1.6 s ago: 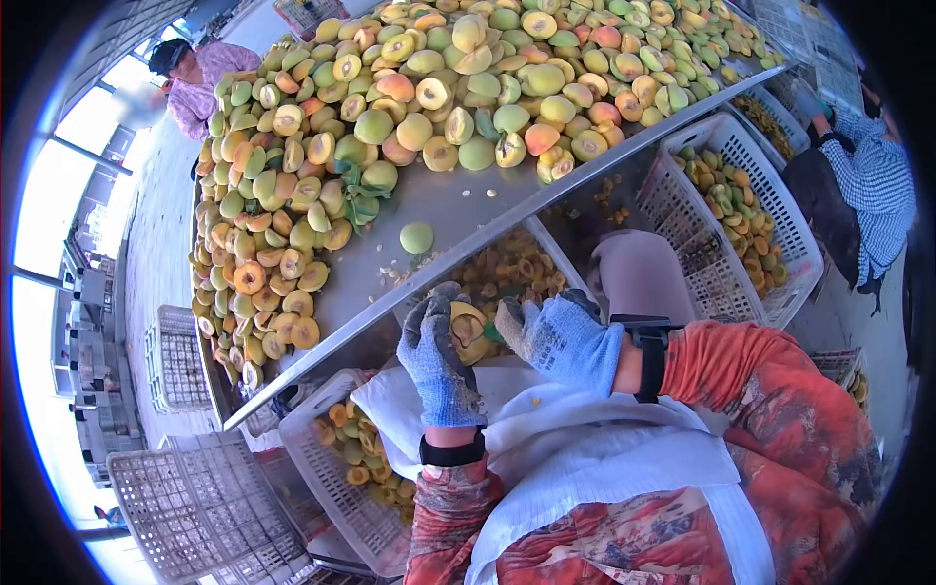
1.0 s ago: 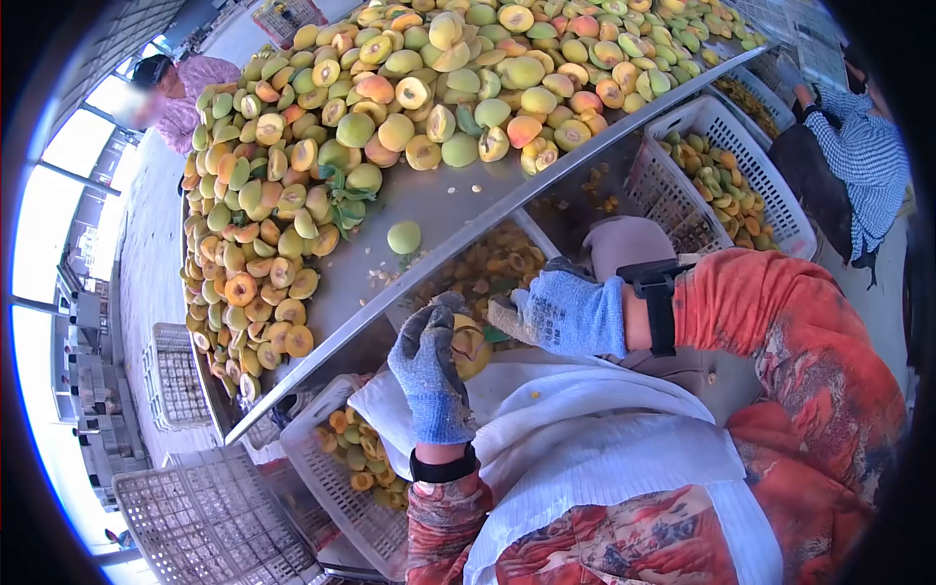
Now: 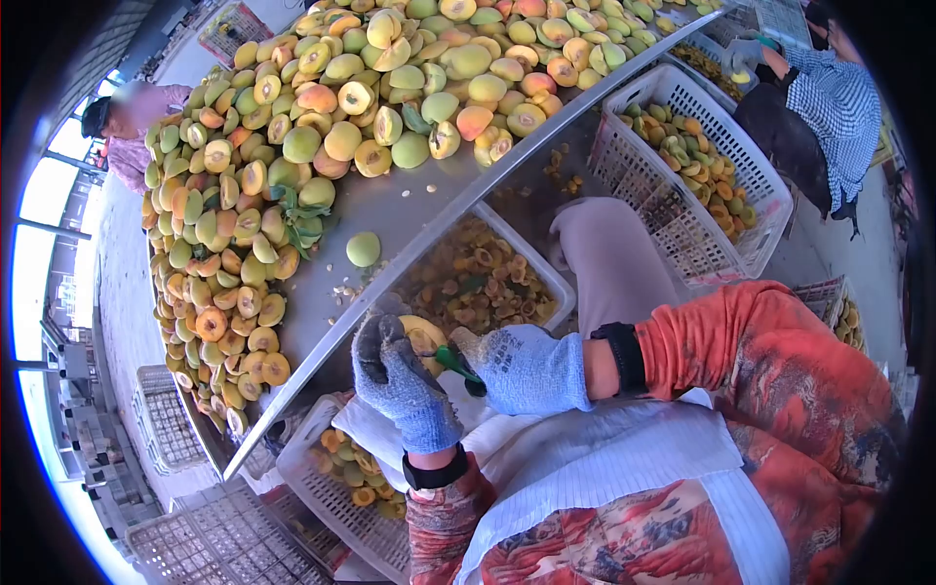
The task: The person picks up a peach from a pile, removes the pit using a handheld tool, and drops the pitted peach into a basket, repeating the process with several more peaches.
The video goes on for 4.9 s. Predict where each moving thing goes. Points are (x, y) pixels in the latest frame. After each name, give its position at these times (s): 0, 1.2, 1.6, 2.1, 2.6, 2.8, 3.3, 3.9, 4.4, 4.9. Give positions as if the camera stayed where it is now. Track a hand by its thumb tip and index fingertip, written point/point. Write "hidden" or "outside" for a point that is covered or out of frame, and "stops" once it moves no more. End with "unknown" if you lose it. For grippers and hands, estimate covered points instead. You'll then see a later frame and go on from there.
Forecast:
green-handled pitting tool: (453, 360) (454, 342) (431, 347) (419, 337) (410, 366) (466, 319) (447, 296) (482, 297) (507, 314) (469, 303)
yellow peach half: (421, 339) (420, 313) (395, 316) (391, 305) (396, 310) (350, 309) (419, 322) (387, 374) (380, 379) (372, 367)
left hand: (390, 333)/(395, 307) (397, 303)/(382, 284) (368, 301)/(362, 283) (372, 278)/(372, 259) (366, 303)/(376, 280) (309, 309)/(330, 277) (392, 315)/(391, 294) (356, 366)/(372, 344) (343, 365)/(367, 343) (333, 373)/(352, 343)
right hand: (483, 382)/(471, 353) (456, 382)/(455, 343) (443, 390)/(443, 357) (430, 374)/(435, 358) (418, 415)/(402, 389) (466, 345)/(470, 305) (442, 322)/(443, 312) (490, 314)/(491, 284) (544, 332)/(525, 309) (480, 325)/(481, 301)

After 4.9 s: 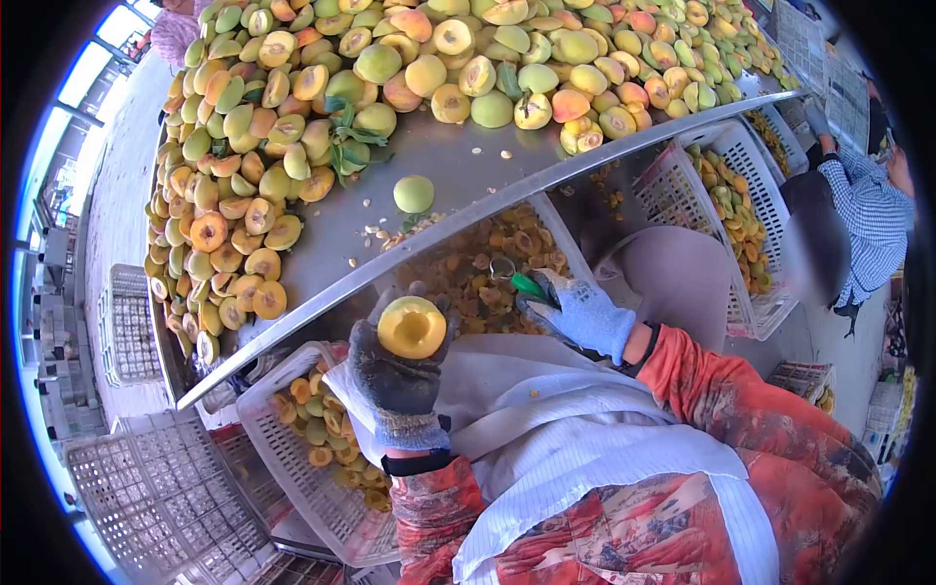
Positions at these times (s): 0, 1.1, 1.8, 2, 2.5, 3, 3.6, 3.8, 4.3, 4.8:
green-handled pitting tool: (525, 285) (534, 319) (569, 251) (518, 258) (545, 295) (515, 307) (516, 322) (514, 325) (503, 378) (542, 269)
yellow peach half: (411, 328) (342, 413) hidden hidden hidden hidden hidden hidden hidden hidden
pale green peach half: (414, 193) (414, 193) (407, 181) (437, 257) (431, 290) (460, 304) (481, 307) (474, 300) (452, 293) (326, 434)
left hand: (364, 325)/(390, 293) (321, 401)/(322, 378) (391, 160)/(414, 149) (403, 209)/(445, 196) (385, 252)/(449, 237) (429, 267)/(471, 252) (454, 284)/(459, 267) (444, 283)/(447, 270) (442, 310)/(440, 296) (307, 412)/(305, 396)
right hand: (533, 311)/(536, 286) (528, 352)/(519, 317) (573, 272)/(572, 233) (529, 286)/(531, 248) (550, 326)/(547, 277) (524, 333)/(527, 288) (530, 344)/(516, 315) (526, 350)/(508, 310) (525, 416)/(480, 378) (547, 299)/(550, 267)

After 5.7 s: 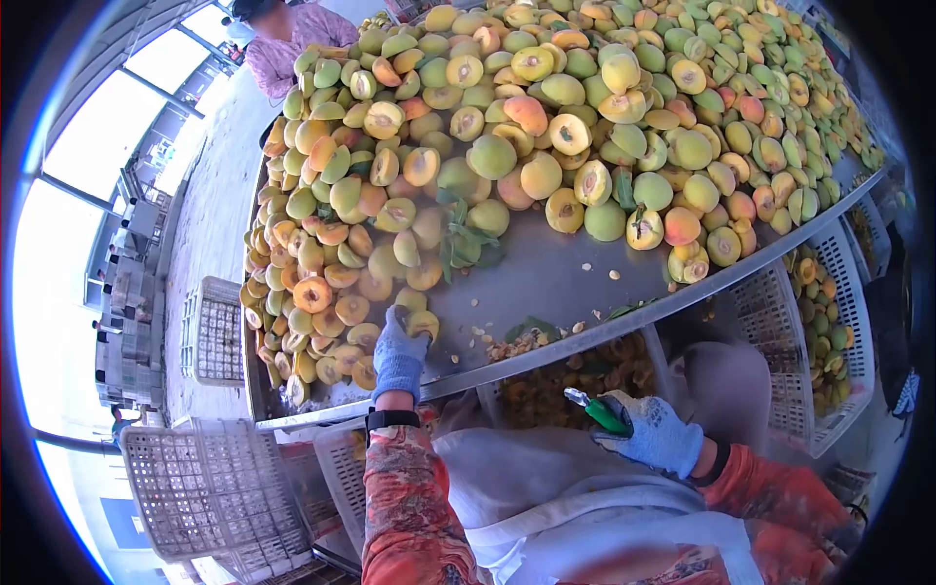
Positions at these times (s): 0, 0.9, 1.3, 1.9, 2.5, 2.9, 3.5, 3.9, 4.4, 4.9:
green-handled pitting tool: (603, 414) (557, 478) (560, 491) (600, 490) (630, 433) (609, 427) (582, 414) (582, 452) (581, 475) (585, 477)
golden peach half: (421, 325) (525, 470) (532, 460) (569, 425) (547, 399) hidden hidden hidden hidden hidden
yellow-green peach half: hidden (411, 305) (411, 305) (411, 305) (411, 305) (411, 305) (447, 354) (538, 443) (561, 470) (566, 459)
left hand: (426, 333)/(397, 313) (505, 481)/(503, 454) (507, 469)/(498, 438) (546, 408)/(556, 389) (529, 378)/(555, 367) (375, 394)/(367, 377) (457, 360)/(439, 328) (518, 421)/(534, 401) (540, 463)/(539, 436) (565, 441)/(566, 418)
right hand: (597, 441)/(605, 408) (596, 490)/(576, 457) (563, 515)/(567, 480) (597, 532)/(577, 508) (623, 480)/(607, 443) (607, 452)/(617, 421) (571, 441)/(579, 405) (584, 471)/(598, 439) (584, 488)/(587, 454) (580, 501)/(583, 479)

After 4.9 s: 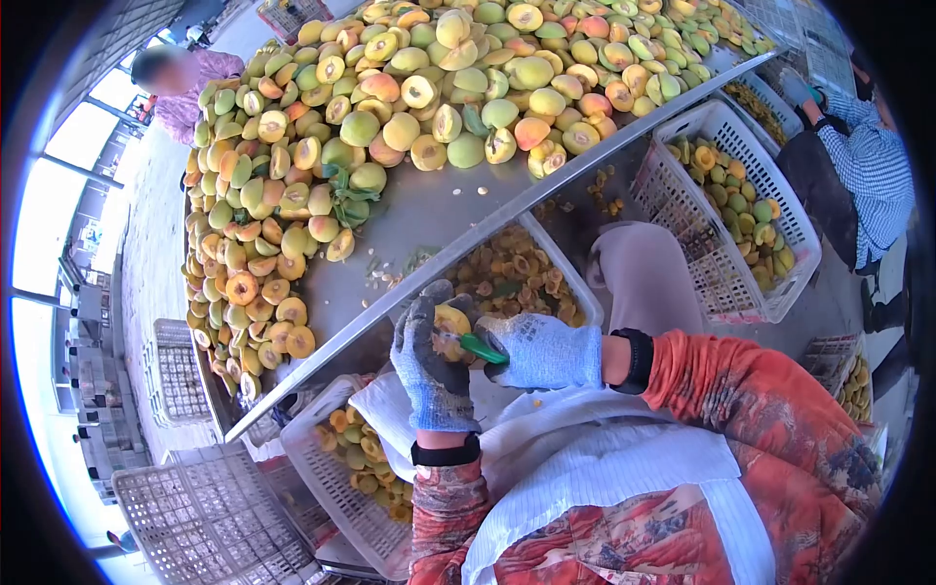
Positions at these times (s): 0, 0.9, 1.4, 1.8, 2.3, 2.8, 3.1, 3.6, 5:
green-handled pitting tool: (481, 350) (504, 300) (493, 309) (481, 319) (469, 332) (500, 301) (502, 296) (455, 342) (501, 326)
yellow-green peach half: (450, 331) (441, 294) (456, 308) (449, 307) (366, 372) hidden hidden hidden hidden
orange-yellow peach half: (339, 246) (339, 246) (339, 246) (339, 246) (339, 246) (343, 244) (325, 271) (420, 338) (463, 304)
left hand: (437, 306)/(437, 291) (408, 266)/(428, 251) (428, 292)/(455, 273) (422, 288)/(437, 264) (341, 364)/(349, 339) (331, 247)/(319, 251) (313, 262)/(312, 254) (404, 336)/(387, 296) (434, 276)/(450, 264)
right hand: (484, 375)/(481, 353) (510, 343)/(481, 340) (499, 336)/(497, 291) (498, 346)/(493, 302) (477, 359)/(466, 317) (507, 319)/(503, 283) (509, 316)/(503, 278) (469, 368)/(461, 319) (499, 334)/(497, 369)

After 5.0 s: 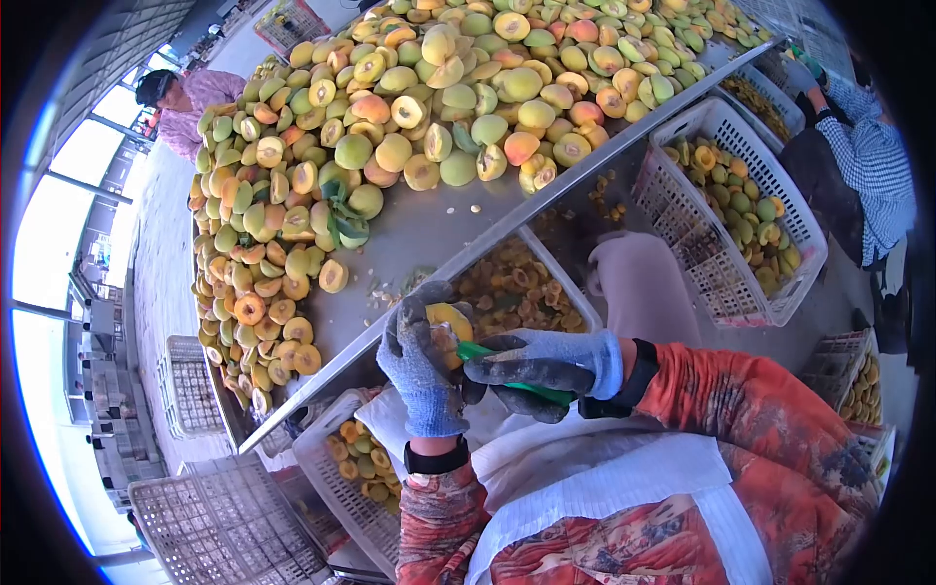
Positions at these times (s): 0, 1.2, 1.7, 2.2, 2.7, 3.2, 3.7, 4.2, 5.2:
green-handled pitting tool: (480, 354) (489, 312) (442, 321) (476, 382) (483, 352) (480, 380) (485, 369) (504, 335) (452, 364)
blushed yellow peach half: (333, 275) (333, 275) (382, 316) (431, 374) (450, 345) (452, 351) (449, 334) hidden hidden
orange peach half: (306, 360) (306, 360) (306, 360) (306, 360) (306, 360) (306, 360) (306, 360) (306, 360) (412, 362)
left hand: (418, 306)/(435, 292) (320, 286)/(315, 287) (355, 301)/(371, 283) (410, 355)/(411, 332) (425, 322)/(424, 307) (426, 329)/(433, 316) (408, 310)/(434, 292) (300, 420)/(297, 415) (373, 351)/(400, 325)
right hand: (476, 363)/(478, 394) (490, 331)/(493, 325) (451, 339)/(454, 310) (492, 415)/(471, 369) (488, 370)/(484, 346) (489, 413)/(489, 393) (498, 411)/(477, 400) (515, 353)/(517, 323) (484, 373)/(462, 339)

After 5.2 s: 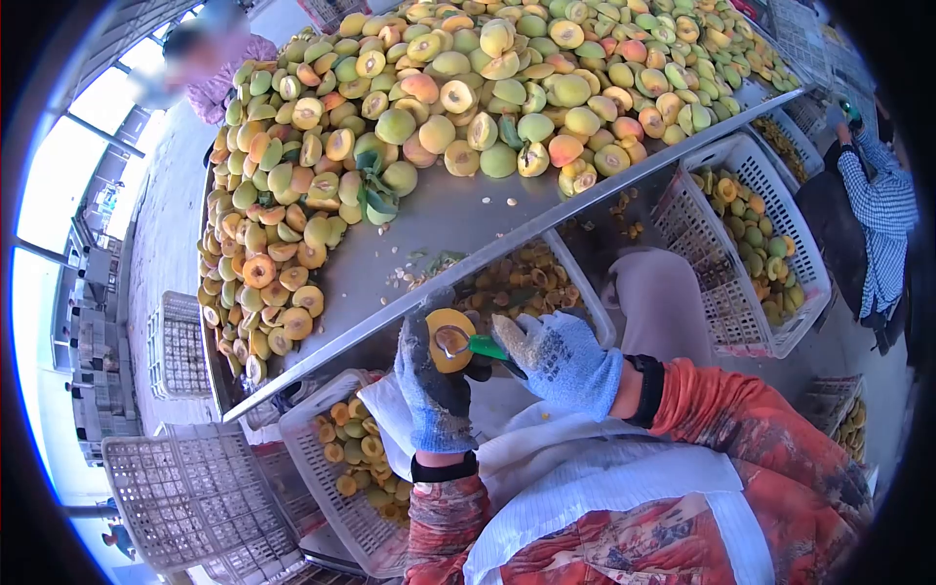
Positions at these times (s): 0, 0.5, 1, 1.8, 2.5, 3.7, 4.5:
green-handled pitting tool: (486, 348) (494, 380) (525, 373) (538, 330) (521, 323) (513, 387) (530, 350)
orange peach half: (449, 339) (464, 351) (493, 334) (356, 431) hidden hidden hidden
yellow peach half: (307, 301) (307, 301) (307, 301) (307, 301) (350, 305) (479, 357) (506, 306)
left hand: (410, 323)/(440, 300) (444, 345)/(434, 318) (471, 324)/(470, 300) (335, 403)/(329, 389) (355, 313)/(338, 293) (460, 341)/(467, 322) (502, 278)/(515, 274)
right hand: (516, 361)/(500, 323) (514, 401)/(506, 353) (525, 411)/(515, 404) (545, 346)/(550, 323) (526, 346)/(530, 320) (523, 420)/(507, 391) (530, 388)/(510, 377)

